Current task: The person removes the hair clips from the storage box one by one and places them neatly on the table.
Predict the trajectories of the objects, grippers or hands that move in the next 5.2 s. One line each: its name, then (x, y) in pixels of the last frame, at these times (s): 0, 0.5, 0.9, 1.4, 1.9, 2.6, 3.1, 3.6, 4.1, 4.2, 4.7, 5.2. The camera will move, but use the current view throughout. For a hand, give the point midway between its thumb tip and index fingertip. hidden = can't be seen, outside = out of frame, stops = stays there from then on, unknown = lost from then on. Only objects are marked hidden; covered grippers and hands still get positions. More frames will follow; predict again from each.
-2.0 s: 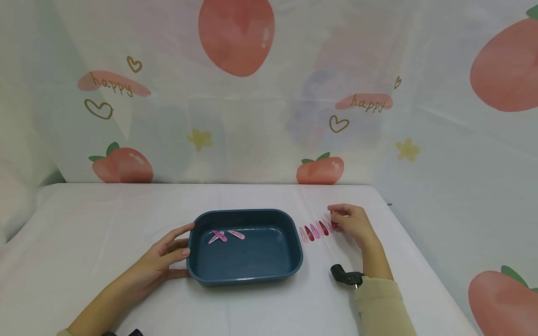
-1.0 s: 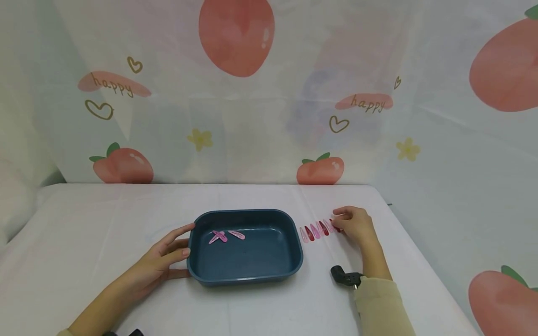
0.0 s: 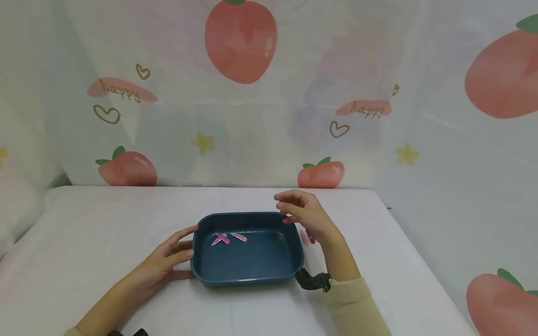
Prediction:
light pink hair clip: (239, 237) (239, 237) (239, 237) (244, 247) (243, 250) (244, 254) (244, 254) (251, 229) (274, 218) (280, 216) (291, 211) (298, 207)
right hand: (287, 203) (257, 223) (253, 232) (254, 239) (252, 250) (253, 254) (255, 253) (258, 227) (280, 212) (286, 211) (297, 206) (304, 203)

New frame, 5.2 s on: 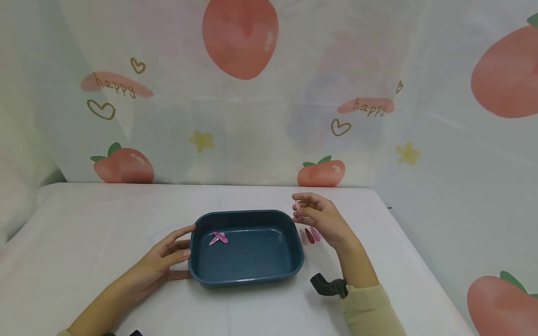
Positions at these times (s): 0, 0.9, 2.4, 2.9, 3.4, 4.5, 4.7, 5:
light pink hair clip: (298, 207) (315, 206) (335, 211) (338, 218) (340, 223) stops
right hand: (305, 203) (321, 201) (341, 206) (345, 210) (347, 213) (350, 211) (343, 201) (321, 198)

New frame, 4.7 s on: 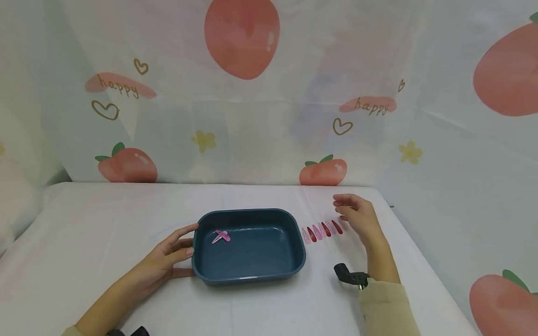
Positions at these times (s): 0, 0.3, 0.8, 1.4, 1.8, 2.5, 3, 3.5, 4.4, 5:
bright pink hair clip: (224, 236) (224, 236) (224, 236) (224, 236) (221, 234) (226, 248) (233, 247) (232, 244) (271, 215) (291, 205)
right hand: (345, 200) (323, 197) (278, 207) (240, 216) (233, 233) (235, 244) (239, 247) (237, 243) (278, 209) (297, 201)

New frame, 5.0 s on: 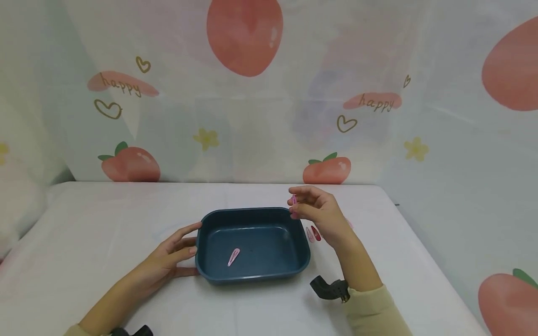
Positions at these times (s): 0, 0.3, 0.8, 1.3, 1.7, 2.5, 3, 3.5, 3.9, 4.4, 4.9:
bright pink hair clip: (295, 203) (303, 200) (320, 196) (329, 197) (337, 198) (349, 209) (355, 217) (352, 220) stops
right hand: (301, 200) (310, 196) (326, 192) (336, 191) (344, 191) (357, 201) (362, 211) (363, 213) (354, 198) (319, 195) (296, 202)

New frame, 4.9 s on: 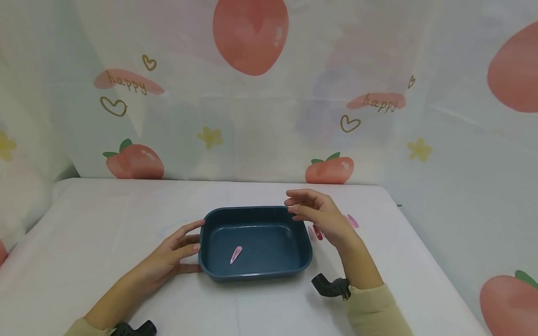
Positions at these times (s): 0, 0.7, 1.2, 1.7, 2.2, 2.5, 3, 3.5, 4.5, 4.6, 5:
light pink hair clip: (236, 254) (236, 254) (236, 254) (234, 256) (236, 262) (237, 259) (234, 249) (239, 237) (269, 210) (270, 208) (279, 202)
right hand: (299, 201) (251, 207) (240, 227) (237, 246) (239, 255) (240, 255) (239, 248) (243, 235) (272, 207) (274, 204) (284, 201)

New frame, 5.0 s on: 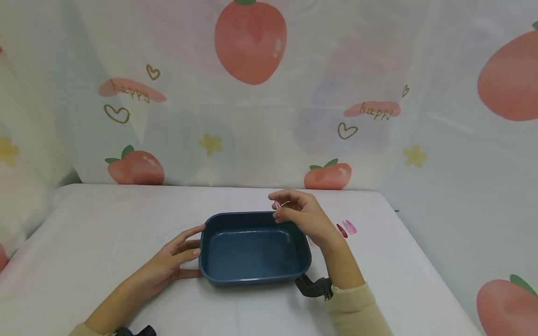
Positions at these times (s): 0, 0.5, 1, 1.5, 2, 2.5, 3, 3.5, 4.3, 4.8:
light pink hair clip: (278, 206) (297, 213) (317, 206) (324, 202) (332, 202) (339, 205) (346, 207) (356, 213) (358, 222) (357, 224)
right hand: (283, 205) (302, 210) (323, 204) (332, 200) (339, 200) (346, 201) (353, 202) (362, 208) (366, 217) (365, 218)

